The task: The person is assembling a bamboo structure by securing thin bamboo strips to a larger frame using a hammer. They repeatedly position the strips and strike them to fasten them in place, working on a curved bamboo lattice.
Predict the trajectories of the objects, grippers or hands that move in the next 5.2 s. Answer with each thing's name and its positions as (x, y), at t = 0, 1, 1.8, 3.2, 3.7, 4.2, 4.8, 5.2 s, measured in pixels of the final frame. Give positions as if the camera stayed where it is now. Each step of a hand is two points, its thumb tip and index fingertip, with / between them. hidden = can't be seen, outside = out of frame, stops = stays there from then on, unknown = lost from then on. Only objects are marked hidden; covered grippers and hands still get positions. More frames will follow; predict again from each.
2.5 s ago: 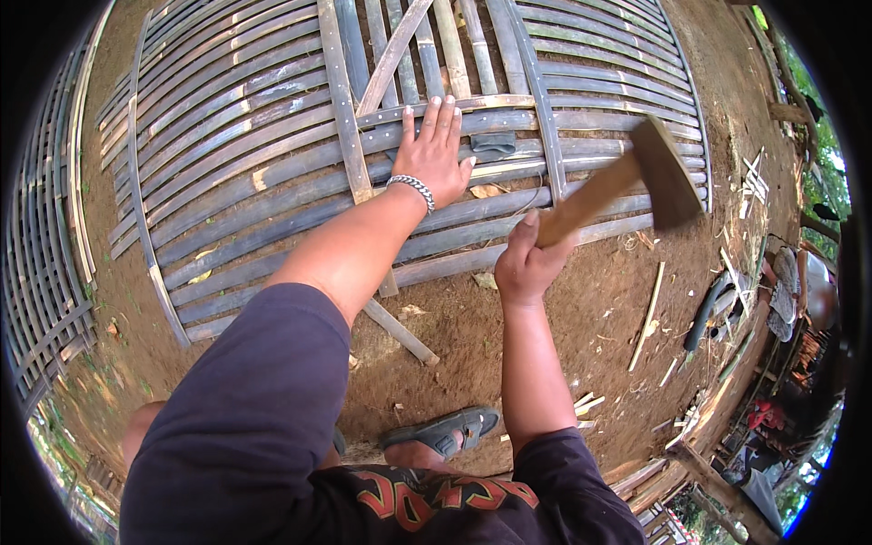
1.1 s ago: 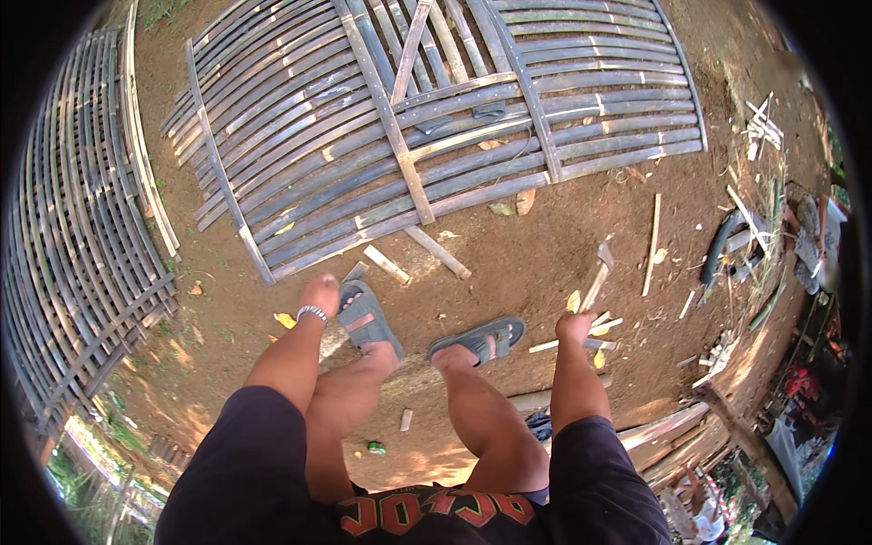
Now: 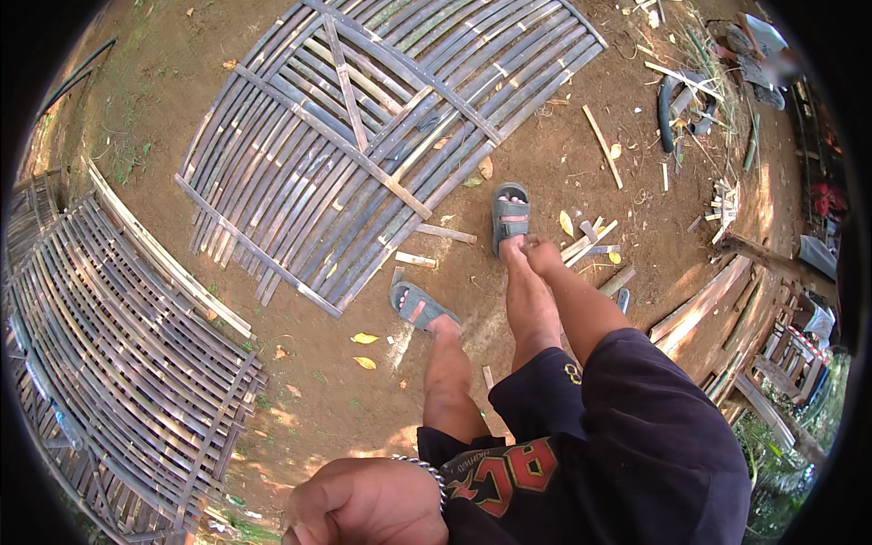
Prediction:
bamboo slat panel with braced door: (375, 116) (378, 141) (364, 70) outside outside outside outside outside
left hand: outside (432, 182)/(401, 147) (444, 149)/(393, 98) unknown
right hand: (518, 246)/(528, 242) (478, 160)/(481, 165) (498, 66)/(498, 80) outside unknown

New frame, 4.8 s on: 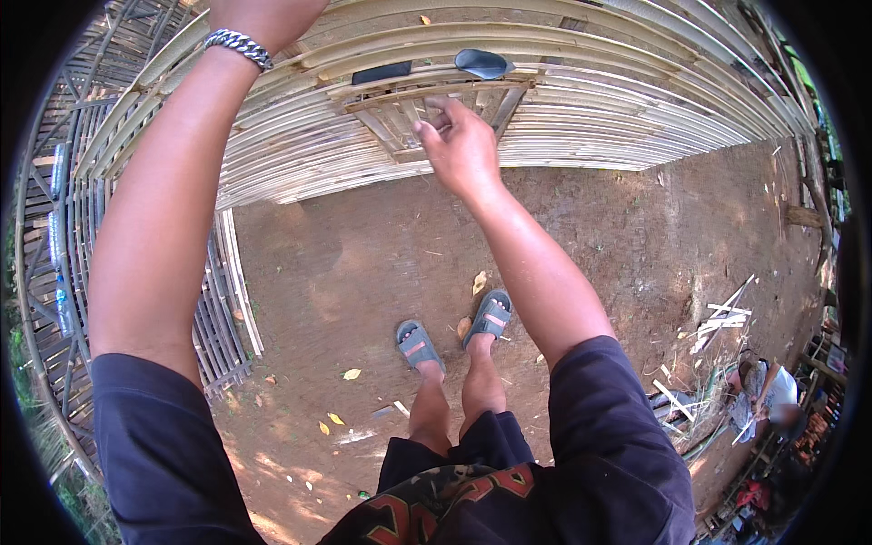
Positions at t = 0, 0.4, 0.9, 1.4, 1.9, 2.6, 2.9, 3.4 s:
bamboo slat panel with braced door: (436, 89) (429, 85) (424, 89) (431, 89) (443, 75) (468, 234) (457, 299) (461, 327)
left hand: outside outside outside outside outside (385, 389)/(420, 332) (448, 442)/(477, 423) (433, 452)/(449, 427)
right hand: (422, 127)/(437, 106) (394, 65)/(402, 64) (426, 148)/(432, 133) (402, 161)/(395, 160) (472, 371)/(475, 361) (684, 476)/(669, 411) (519, 270)/(526, 254) (541, 411)/(544, 379)

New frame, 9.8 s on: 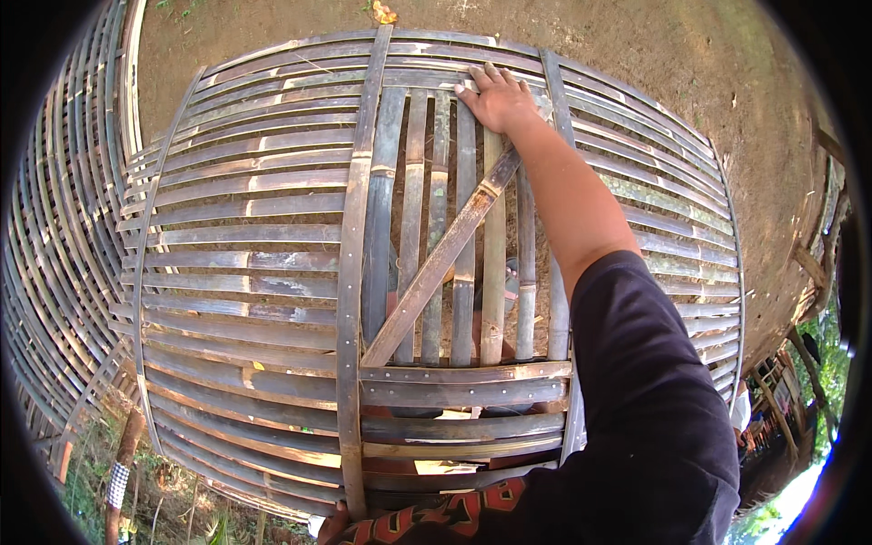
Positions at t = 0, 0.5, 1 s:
right hand: (460, 81)/(478, 61) (456, 93)/(470, 70) (486, 212)/(496, 171)

